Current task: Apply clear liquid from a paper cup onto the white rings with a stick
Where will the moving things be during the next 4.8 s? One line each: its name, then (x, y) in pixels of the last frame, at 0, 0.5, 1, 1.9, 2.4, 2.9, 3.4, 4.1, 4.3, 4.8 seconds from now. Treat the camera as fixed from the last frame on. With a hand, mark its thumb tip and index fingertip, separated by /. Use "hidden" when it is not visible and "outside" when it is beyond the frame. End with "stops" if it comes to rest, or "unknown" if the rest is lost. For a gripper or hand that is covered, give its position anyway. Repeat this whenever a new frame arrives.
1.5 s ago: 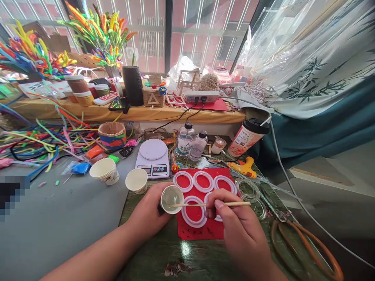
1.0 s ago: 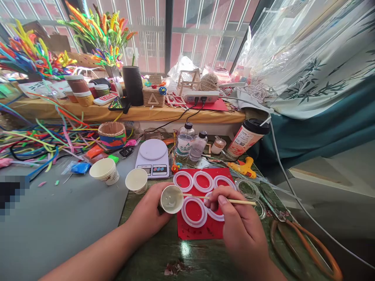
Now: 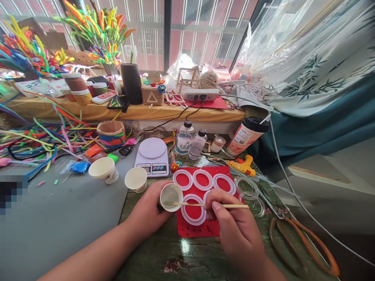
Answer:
thin wooden stick: (207, 205) (210, 194) (208, 191) (212, 186) (213, 185) (213, 185) (208, 195) (215, 186) (216, 186) (213, 191)
right hand: (211, 200)/(205, 212) (215, 191)/(205, 199) (215, 183)/(212, 191) (232, 181)/(232, 186) (232, 180)/(233, 183) (233, 180)/(232, 184) (214, 187)/(212, 196) (233, 179)/(234, 186) (236, 180)/(236, 185) (219, 185)/(215, 193)

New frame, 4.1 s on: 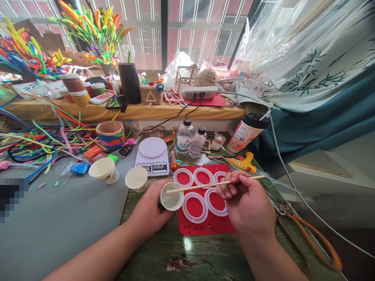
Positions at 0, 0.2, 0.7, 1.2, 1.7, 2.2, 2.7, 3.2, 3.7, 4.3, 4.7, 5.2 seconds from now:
thin wooden stick: (215, 184) (217, 184) (213, 189) (205, 186) (217, 184) (221, 185) (206, 191) (222, 185) (216, 189) (210, 195) (210, 199) (210, 195)
right hand: (234, 176)/(234, 183) (237, 177)/(237, 183) (219, 183)/(215, 191) (220, 177)/(218, 183) (237, 178)/(236, 184) (241, 179)/(240, 185) (213, 183)/(210, 192) (239, 182)/(239, 186) (227, 187)/(221, 192) (214, 193)/(206, 202) (217, 193)/(208, 202) (214, 194)/(205, 204)

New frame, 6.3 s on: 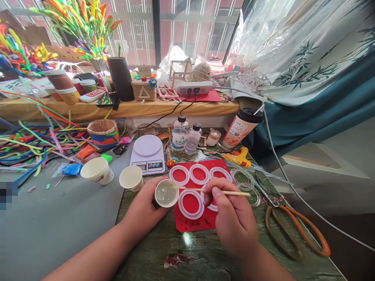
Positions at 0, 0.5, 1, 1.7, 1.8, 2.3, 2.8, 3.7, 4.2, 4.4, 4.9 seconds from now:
thin wooden stick: (207, 190) (204, 198) (207, 191) (206, 193) (201, 194) (204, 196) (203, 193) (205, 191) (203, 195) (204, 195) (207, 192)

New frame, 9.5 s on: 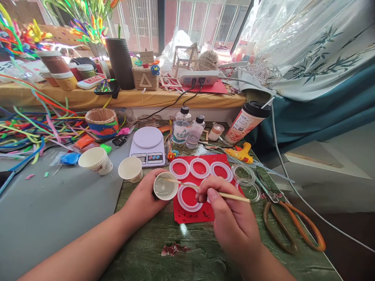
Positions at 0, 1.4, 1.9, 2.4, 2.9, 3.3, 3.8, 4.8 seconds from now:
right hand: (208, 188)/(197, 198) (210, 187)/(199, 197) (207, 185)/(198, 198) (210, 185)/(199, 195) (212, 185)/(201, 192) (214, 184)/(203, 195) (209, 185)/(200, 195) (214, 181)/(204, 190)

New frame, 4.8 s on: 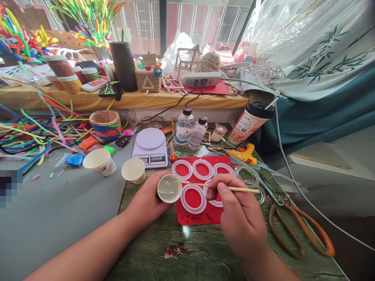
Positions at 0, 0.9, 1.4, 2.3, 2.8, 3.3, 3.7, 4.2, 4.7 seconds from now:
thin wooden stick: (214, 186) (213, 190) (209, 194) (213, 192) (214, 190) (214, 190) (215, 188) (215, 189) (212, 191)
right hand: (218, 183)/(208, 192) (215, 186)/(205, 198) (214, 186)/(206, 198) (215, 185)/(206, 196) (217, 187)/(207, 200) (219, 184)/(210, 193) (223, 183)/(213, 191) (217, 183)/(207, 193) (217, 186)/(206, 196)

